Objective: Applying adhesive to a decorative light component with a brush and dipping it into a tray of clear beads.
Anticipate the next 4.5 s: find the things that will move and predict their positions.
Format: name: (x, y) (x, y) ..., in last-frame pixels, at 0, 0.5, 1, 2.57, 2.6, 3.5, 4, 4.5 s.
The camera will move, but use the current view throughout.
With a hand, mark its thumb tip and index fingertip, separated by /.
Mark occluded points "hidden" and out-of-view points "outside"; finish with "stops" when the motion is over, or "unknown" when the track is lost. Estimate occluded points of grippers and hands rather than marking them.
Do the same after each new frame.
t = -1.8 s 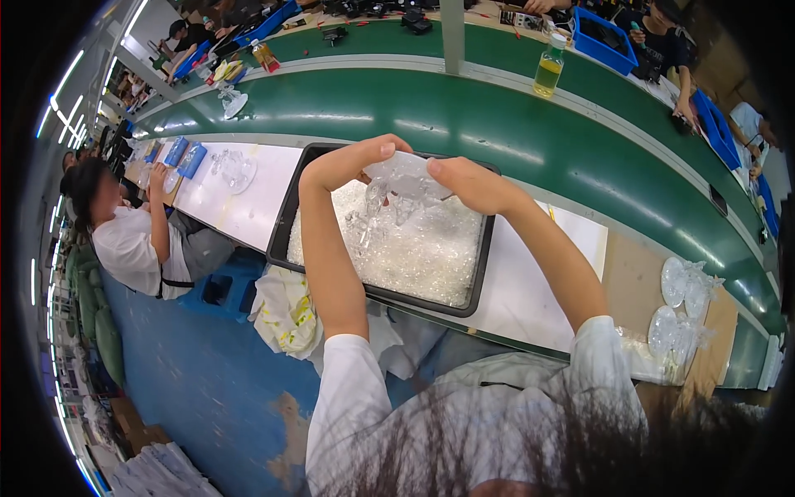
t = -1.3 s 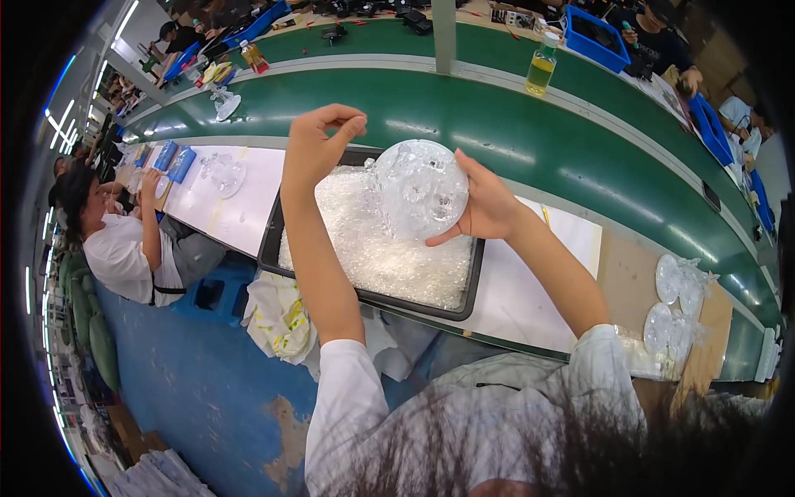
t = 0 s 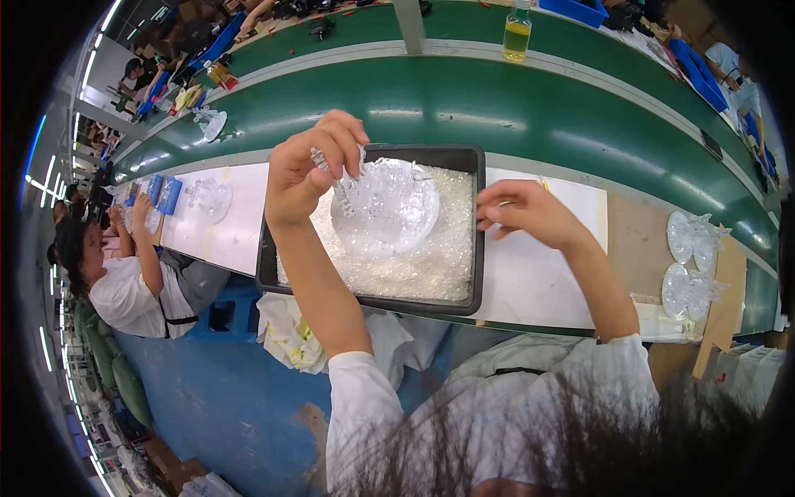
clear cross ornament with round base: (381, 204) (365, 201) (375, 195) (409, 197) (412, 195) (415, 180) (419, 179) (408, 184)
thin wooden brush: (545, 188) (554, 207) (562, 195) (526, 37) (524, 38) (461, 78) (465, 87) (469, 112)
left hand: (333, 178)/(335, 175) (355, 167)/(344, 163) (357, 153)/(346, 157) (352, 178)/(343, 182) (354, 177)/(344, 182) (379, 199)/(362, 187) (372, 189)/(359, 181) (356, 180)/(348, 179)
right hand: (494, 206)/(479, 205) (565, 237)/(577, 235) (570, 230)/(573, 232) (474, 127)/(465, 127) (475, 129)/(466, 127) (467, 152)/(454, 138) (469, 156)/(455, 142) (467, 175)/(454, 164)

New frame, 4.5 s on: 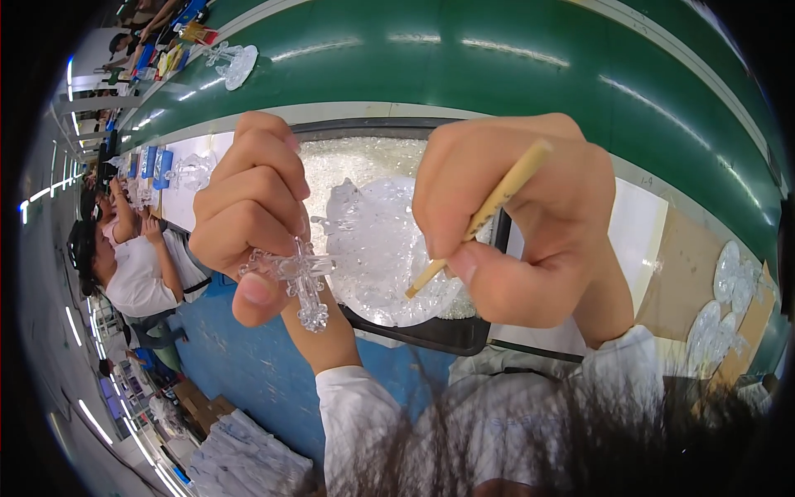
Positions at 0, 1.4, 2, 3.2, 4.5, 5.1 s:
clear cross ornament with round base: (373, 253) (351, 262) (364, 265) (357, 261) (362, 301) (347, 284)
thin wooden brush: (478, 220) (447, 236) (515, 201) (578, 134) (403, 181) (439, 191)
left hand: (267, 306)/(285, 237) (316, 290)/(305, 234) (265, 276)/(282, 225) (217, 270)/(247, 232) (203, 339)/(236, 289) (202, 320)/(231, 266)
right hand: (476, 244)/(449, 242) (461, 250)/(425, 244) (503, 209)/(491, 191) (585, 118)/(582, 87) (383, 207)/(414, 233) (381, 197)/(400, 227)

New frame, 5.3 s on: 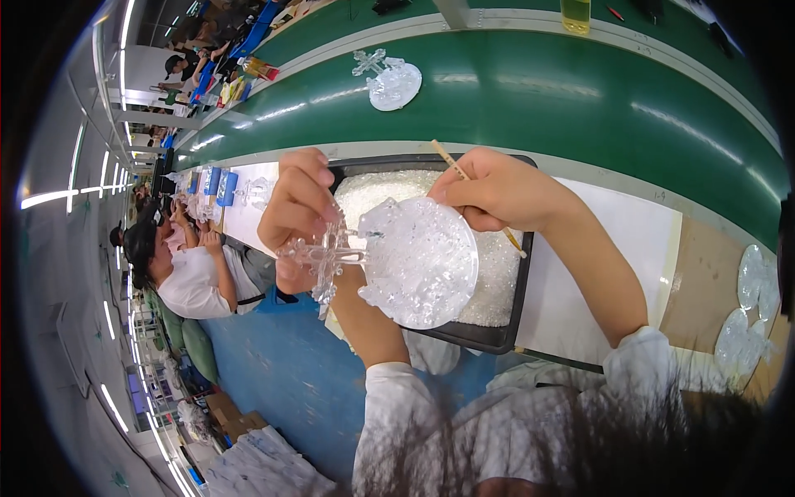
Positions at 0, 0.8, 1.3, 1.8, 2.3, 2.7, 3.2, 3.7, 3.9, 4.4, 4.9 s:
clear cross ornament with round base: (404, 261) (411, 195) (396, 206) (397, 221) (402, 228) (411, 227) (405, 230) (404, 227) (403, 227) (400, 226) (403, 240)
thin wooden brush: (478, 199) (512, 158) (551, 141) (587, 137) (539, 144) (538, 152) (530, 161) (540, 157) (533, 147) (530, 163) (520, 140)
left hand: (286, 273)/(321, 230) (337, 172)/(325, 153) (358, 191)/(344, 170) (381, 202)/(365, 180) (349, 199)/(347, 175) (345, 194)/(344, 173) (343, 199)/(342, 176) (326, 177)/(330, 161) (319, 178)/(322, 161) (312, 179)/(318, 164) (311, 198)/(317, 171)
right hand: (434, 196)/(444, 217) (470, 151)/(460, 166) (516, 110)/(492, 137) (618, 48)/(550, 77) (550, 87)/(554, 124) (520, 146)/(542, 133) (513, 156)/(531, 141) (525, 147)/(538, 136) (515, 138)/(531, 128) (505, 160)/(523, 147) (502, 134)/(516, 124)

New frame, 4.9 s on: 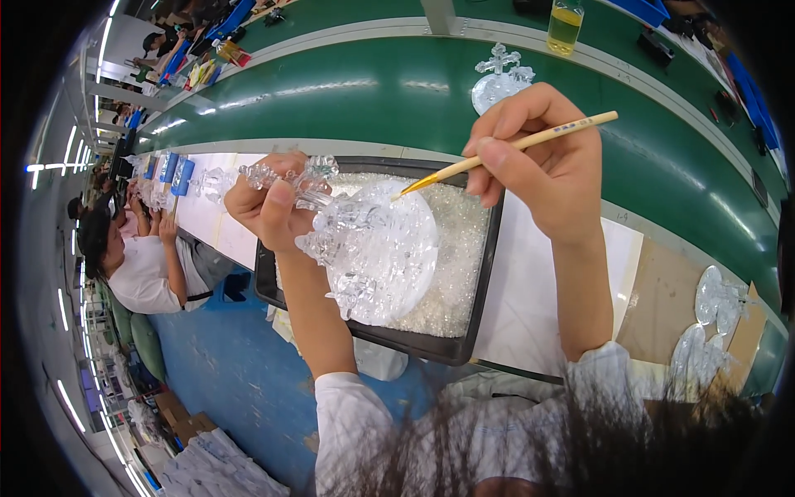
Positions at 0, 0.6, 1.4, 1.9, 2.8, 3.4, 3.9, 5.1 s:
clear cross ornament with round base: (369, 246) (386, 226) (387, 213) (397, 211) (572, 275) (552, 269) (562, 260) (562, 260)
thin wooden brush: (504, 152) (525, 151) (524, 138) (536, 117) (664, 300) (656, 309) (668, 315) (649, 277)
clear cross ornament with round base: (502, 86) (502, 86) (502, 86) (502, 86) (502, 86) (502, 86) (502, 86) (361, 147)
left hand: (272, 192)/(281, 163) (306, 147)/(304, 135) (320, 130)/(320, 122) (334, 137)/(330, 125) (554, 244)/(565, 235) (533, 243)/(546, 234) (648, 109)/(653, 66) (306, 65)/(288, 61)
right hand: (486, 144)/(503, 135) (512, 136)/(524, 125) (513, 118)/(518, 110) (534, 102)/(532, 92) (691, 298)/(674, 288) (674, 307)/(661, 301) (677, 315)/(669, 304) (531, 292)/(526, 265)

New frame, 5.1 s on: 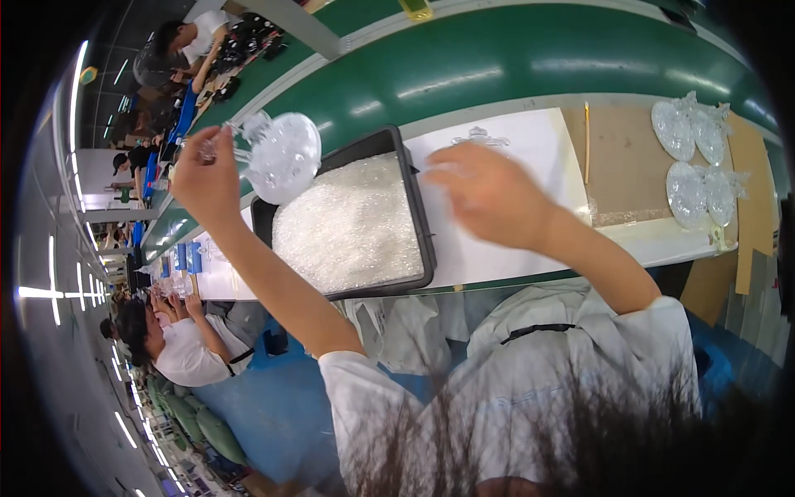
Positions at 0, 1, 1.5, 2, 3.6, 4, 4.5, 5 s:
clear cross ornament with round base: (276, 157) (334, 175) (346, 168) (346, 168) (297, 191) (304, 196) (300, 200) (307, 190)
left hand: (225, 126)/(215, 129) (266, 165)/(260, 165) (272, 161)/(266, 162) (277, 165)/(273, 163) (266, 187)/(264, 185) (265, 168)/(268, 157) (245, 179)/(251, 178) (246, 193)/(250, 184)
right hand: (457, 199)/(431, 176) (317, 212)/(298, 206) (330, 213)/(309, 179) (415, 237)/(391, 220) (334, 199)/(328, 192) (336, 174)/(317, 194) (328, 195)/(326, 200) (389, 269)/(369, 235)

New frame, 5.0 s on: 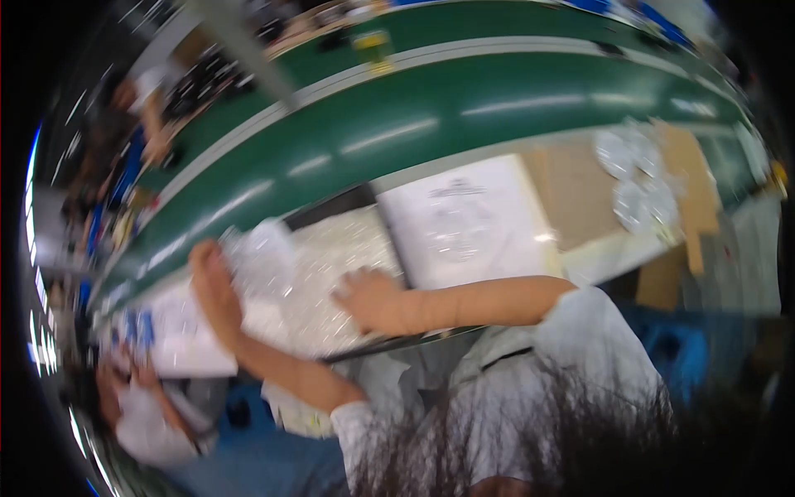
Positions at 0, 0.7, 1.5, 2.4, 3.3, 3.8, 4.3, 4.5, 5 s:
clear cross ornament with round base: (258, 258) (272, 273) (276, 271) (276, 283) (254, 277) (262, 271) (260, 274) (255, 279) (251, 298)
left hand: (208, 261)/(211, 251) (236, 247)/(237, 239) (242, 244)/(244, 239) (238, 262)/(243, 255) (211, 274)/(220, 267) (211, 287)/(212, 269) (260, 313)/(242, 301) (261, 314)/(245, 308) (262, 330)/(246, 325)
right hand: (361, 333)/(336, 301) (300, 301)/(274, 257) (313, 263)/(302, 250) (374, 308)/(367, 297) (318, 302)/(308, 289) (304, 296)/(284, 269) (300, 299)/(268, 260) (284, 287)/(256, 253) (259, 320)/(235, 288)

